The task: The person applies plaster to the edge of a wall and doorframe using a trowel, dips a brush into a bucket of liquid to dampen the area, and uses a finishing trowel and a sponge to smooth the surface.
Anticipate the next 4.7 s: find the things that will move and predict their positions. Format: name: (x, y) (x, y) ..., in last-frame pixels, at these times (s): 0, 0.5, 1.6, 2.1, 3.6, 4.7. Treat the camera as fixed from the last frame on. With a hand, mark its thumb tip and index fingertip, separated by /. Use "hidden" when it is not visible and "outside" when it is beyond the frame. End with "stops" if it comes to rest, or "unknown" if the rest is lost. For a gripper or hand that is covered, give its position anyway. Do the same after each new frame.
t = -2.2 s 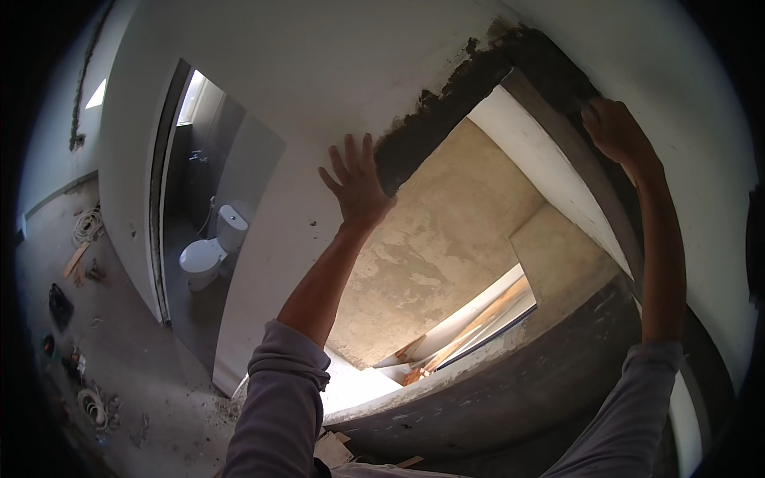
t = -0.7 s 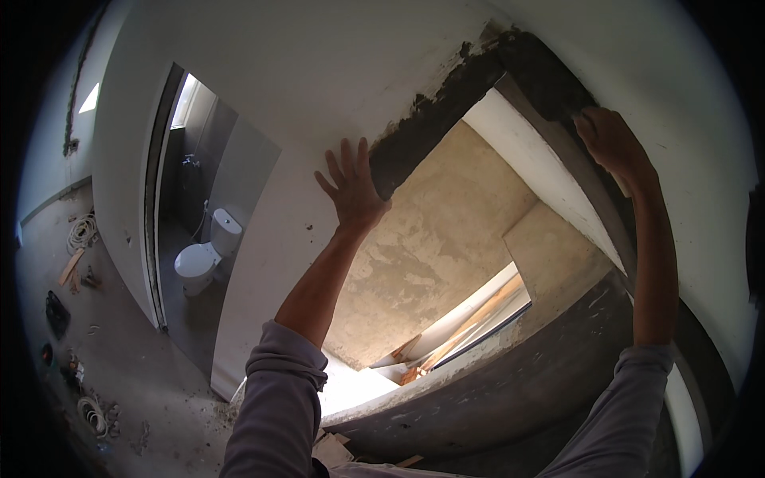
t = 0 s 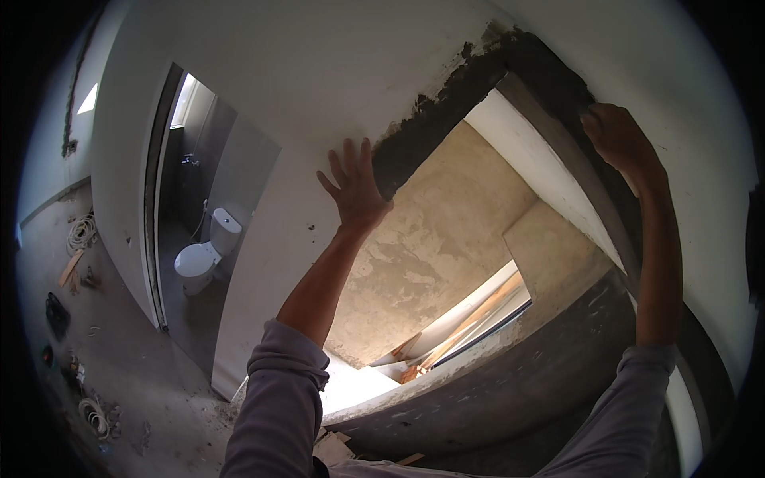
pointed trowel with wooden handle: (578, 109) (587, 129) (516, 138) (531, 114) (519, 110) (455, 198)
right hand: (588, 121)/(595, 127) (592, 137)/(595, 143) (533, 150)/(533, 164) (545, 130)/(543, 144) (528, 127)/(528, 136) (466, 212)/(473, 219)

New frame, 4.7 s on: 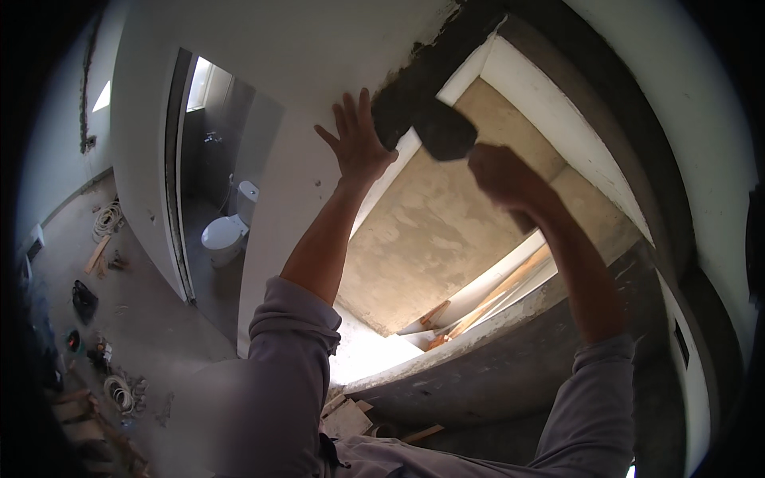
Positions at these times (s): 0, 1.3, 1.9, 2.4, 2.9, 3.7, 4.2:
pointed trowel with wooden handle: (459, 145) (393, 227) (398, 185) (408, 165) (389, 208) (383, 206) (381, 216)
right hand: (471, 159)/(480, 167) (400, 249)/(404, 249) (396, 207)/(404, 211) (407, 189)/(411, 192) (384, 239)/(394, 238) (376, 242)/(385, 239) (376, 255)/(383, 257)

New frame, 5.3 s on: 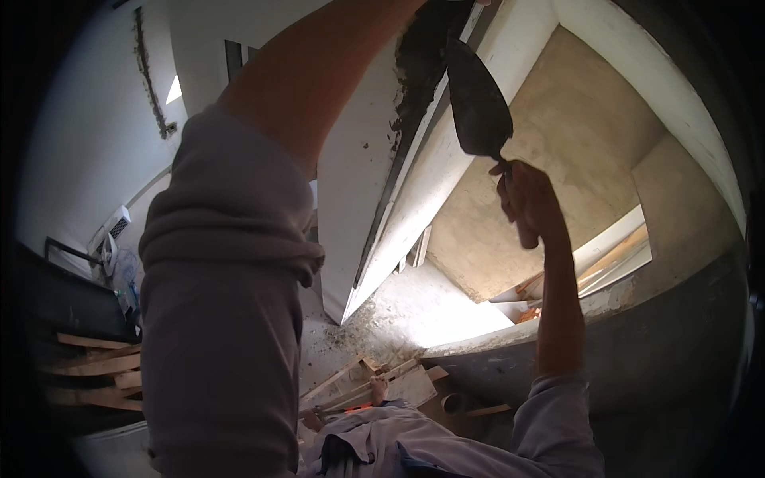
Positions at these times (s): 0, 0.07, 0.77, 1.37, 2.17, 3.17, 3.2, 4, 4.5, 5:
pointed trowel with wooden handle: (489, 130) (494, 124) (411, 243) (490, 49) (302, 366) (279, 437) (277, 432) (272, 440) stops
paintbrush with red-tipped handle: hidden hidden hidden hidden (221, 458) (221, 458) (221, 458) (235, 464) (221, 466) (213, 474)
left hand: outside outside (403, 31)/outside (312, 421)/(295, 415) (359, 438)/(341, 443) (278, 466)/(282, 465) (272, 466)/(275, 465) (246, 461)/(247, 465) (239, 471)/(235, 474) outside
right hand: (512, 172)/(492, 184) (522, 152)/(500, 167) (427, 279)/(425, 273) (492, 89)/(501, 100) (332, 377)/(325, 369) (291, 434)/(287, 432) (291, 435)/(285, 433) (333, 422)/(329, 415) (358, 408)/(359, 403) (359, 399)/(356, 395)

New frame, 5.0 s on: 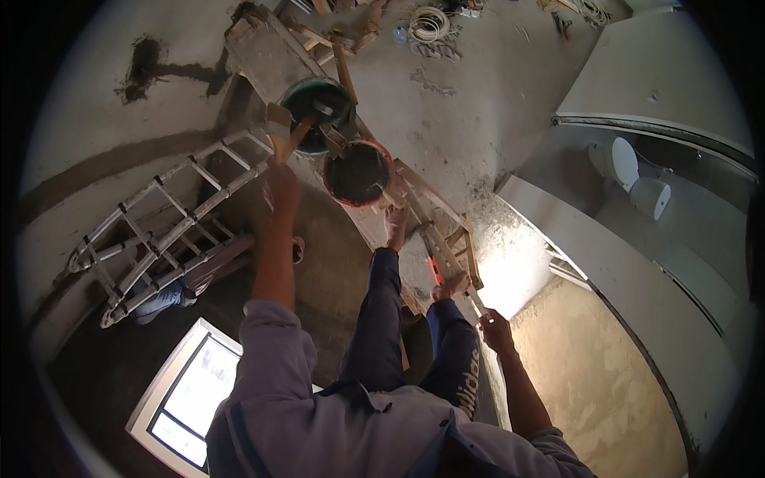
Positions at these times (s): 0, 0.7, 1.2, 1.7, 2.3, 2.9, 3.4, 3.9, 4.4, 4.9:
paintbrush with red-tipped handle: (279, 136) (320, 194) (299, 221) (265, 415) (316, 413) outside (665, 470) outside hidden hidden
left hand: (284, 166)/(278, 162) (325, 211)/(318, 208) (305, 229)/(296, 221) (291, 374)/(291, 367) (327, 386)/(320, 381) (390, 301)/(385, 274) (653, 456)/(666, 447) (646, 465)/(650, 465) unknown
right hand: (481, 318)/(483, 309) (490, 342)/(491, 338) (504, 343)/(505, 332) (551, 337)/(549, 326) (536, 338)/(535, 326) (523, 336)/(527, 321) (509, 356)/(513, 346) unknown

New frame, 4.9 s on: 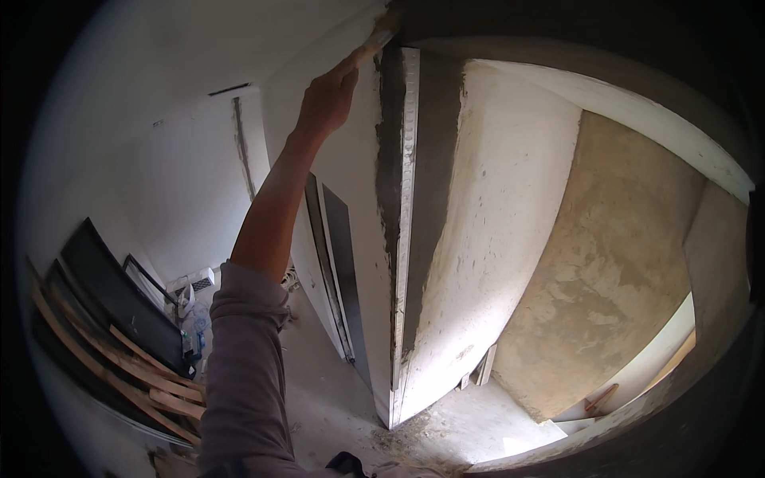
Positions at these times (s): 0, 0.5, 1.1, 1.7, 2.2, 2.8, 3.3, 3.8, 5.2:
paintbrush with red-tipped handle: (373, 43) (376, 54) (379, 132) (373, 155) (364, 181) (370, 255) (377, 294) (369, 286) (380, 309)
left hand: (353, 72)/(358, 51) (349, 89)/(355, 70) (352, 165)/(356, 145) (354, 185)/(358, 167) (346, 216)/(350, 196) (359, 288)/(359, 268) (373, 328)/(370, 309) (363, 319)/(360, 301) (375, 327)/(376, 311)

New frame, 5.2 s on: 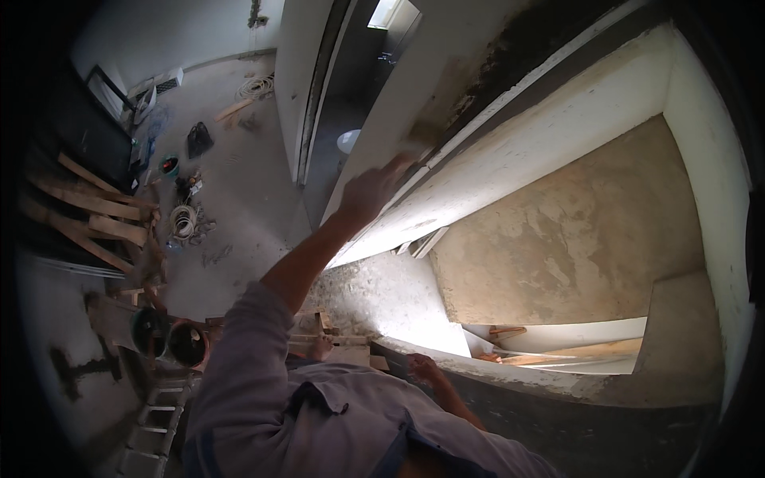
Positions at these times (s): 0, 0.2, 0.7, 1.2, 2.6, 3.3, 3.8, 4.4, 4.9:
paintbrush with red-tipped handle: (409, 151) (372, 183) (334, 260) (194, 353) (135, 339) (135, 339) (135, 339) (147, 341) (144, 331)
rectangular finishing trowel: hidden hidden hidden hidden (154, 334) (142, 355) (196, 355) (188, 360) (191, 353)
left hand: (390, 171)/(399, 151) (364, 202)/(374, 184) (328, 269)/(341, 256) (200, 363)/(204, 363) (149, 330)/(144, 337) (144, 367)/(144, 358) (200, 359)/(199, 350) (192, 370)/(188, 360) (195, 366)/(193, 357)
right hand: (406, 367)/(405, 359) (405, 384)/(403, 376) (404, 375)/(397, 367) (350, 343)/(348, 339) (304, 374)/(305, 374) (288, 353)/(294, 350) (151, 319)/(150, 319) (146, 341)/(142, 334) (146, 335)/(145, 329)

